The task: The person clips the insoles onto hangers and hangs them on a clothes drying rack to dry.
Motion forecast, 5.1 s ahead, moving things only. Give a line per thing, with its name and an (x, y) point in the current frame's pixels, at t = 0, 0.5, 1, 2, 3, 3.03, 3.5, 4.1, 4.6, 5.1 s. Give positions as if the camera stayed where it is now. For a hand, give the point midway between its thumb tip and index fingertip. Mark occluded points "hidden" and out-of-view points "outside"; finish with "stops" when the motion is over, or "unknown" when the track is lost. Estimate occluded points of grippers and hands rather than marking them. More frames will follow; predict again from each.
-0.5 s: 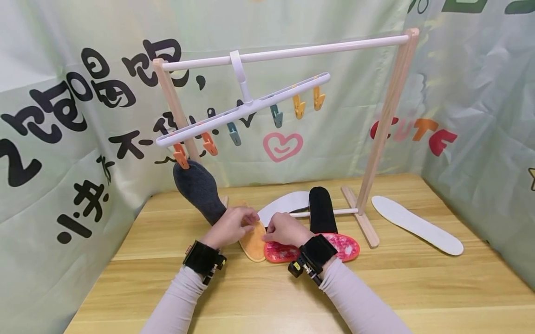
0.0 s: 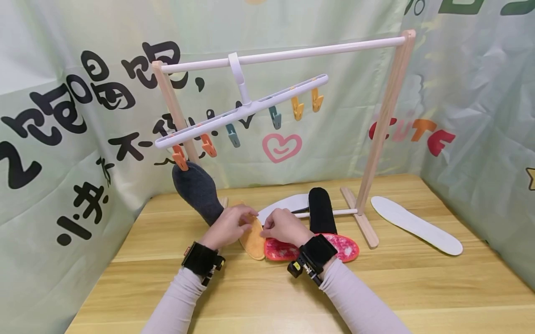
orange insole: (252, 238) (253, 234) (253, 231) (256, 225) (255, 209) (255, 209) (255, 204) (254, 200) (252, 197) (249, 205)
left hand: (258, 222) (257, 217) (254, 217) (252, 213) (248, 207) stops
right hand: (267, 237) (264, 233) (262, 228) (262, 221) (268, 222) (268, 221) (268, 219) (267, 215) (267, 212) (266, 209)

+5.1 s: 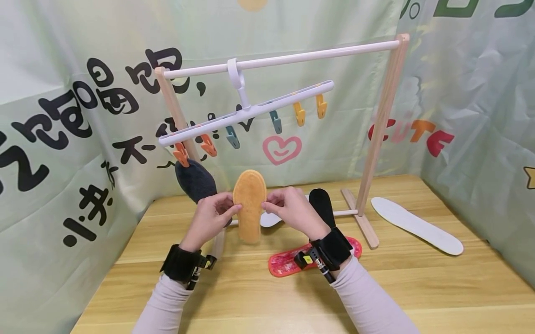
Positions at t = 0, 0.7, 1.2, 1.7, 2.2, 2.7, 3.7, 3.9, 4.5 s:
orange insole: (249, 206) (247, 210) (240, 213) (231, 207) (227, 204) stops
left hand: (245, 206) (242, 214) (235, 216) (227, 211) (222, 208) stops
right hand: (266, 210) (263, 209) (255, 209) (242, 178) (222, 157) (212, 142) (203, 141) (205, 141) (209, 141)

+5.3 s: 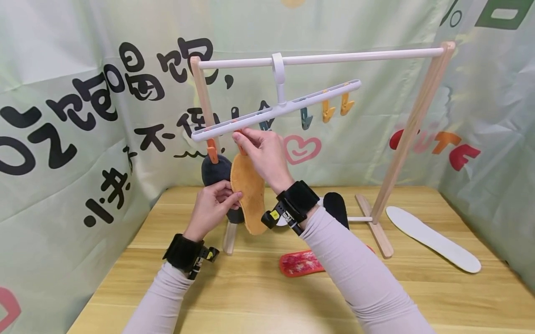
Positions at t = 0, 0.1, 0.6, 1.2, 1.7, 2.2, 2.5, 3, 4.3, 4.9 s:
orange insole: (249, 193) (249, 191) (249, 188) (248, 186) (250, 184) (250, 182) stops
left hand: (246, 195) (245, 194) (246, 191) (247, 190) (248, 190) (245, 191) (245, 193) (250, 199) (279, 208) (295, 215)
right hand: (237, 135) (237, 136) (237, 135) (237, 135) (244, 138) (254, 146) (261, 153) (274, 164) (315, 196) (330, 222)

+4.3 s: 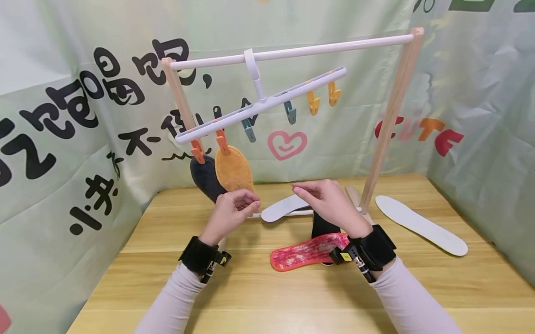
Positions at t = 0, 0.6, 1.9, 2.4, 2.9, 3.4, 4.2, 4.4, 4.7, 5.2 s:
left hand: (264, 205) (280, 211) (314, 228) (317, 235) (319, 238) (321, 243) (320, 243) stops
right hand: (298, 190) (314, 215) (330, 253) stops

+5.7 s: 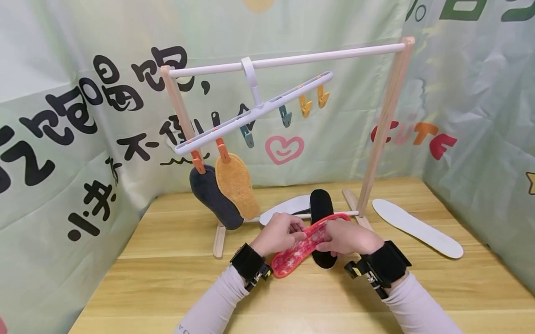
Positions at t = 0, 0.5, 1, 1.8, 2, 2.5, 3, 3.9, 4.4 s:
red patterned insole: (310, 242) (309, 235) (310, 225) (310, 215) (310, 215) (310, 214) stops
left hand: (311, 237) (310, 231) (310, 225) (308, 222) (307, 222) (308, 221) (309, 219) (306, 214) (306, 215)
right hand: (327, 253) (329, 241) (328, 227) (322, 206) stops

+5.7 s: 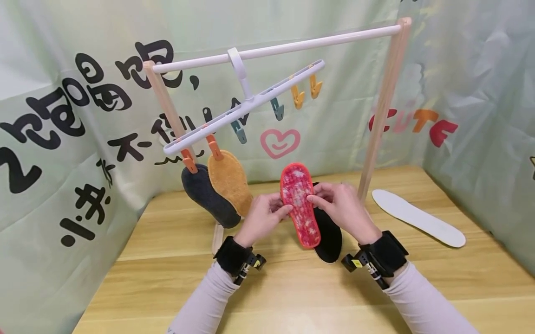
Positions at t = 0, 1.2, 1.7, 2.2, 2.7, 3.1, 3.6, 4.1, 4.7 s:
red patterned insole: (299, 205) (286, 205) (279, 203) (274, 201) (269, 198) (263, 194) (259, 193) stops
left hand: (298, 206) (284, 205) (276, 202) (271, 199) (266, 198) (260, 195) (257, 192) stops
right hand: (312, 198) (299, 199) (292, 196) (287, 195) (283, 185) (271, 164) (255, 142) (241, 131) (235, 128)

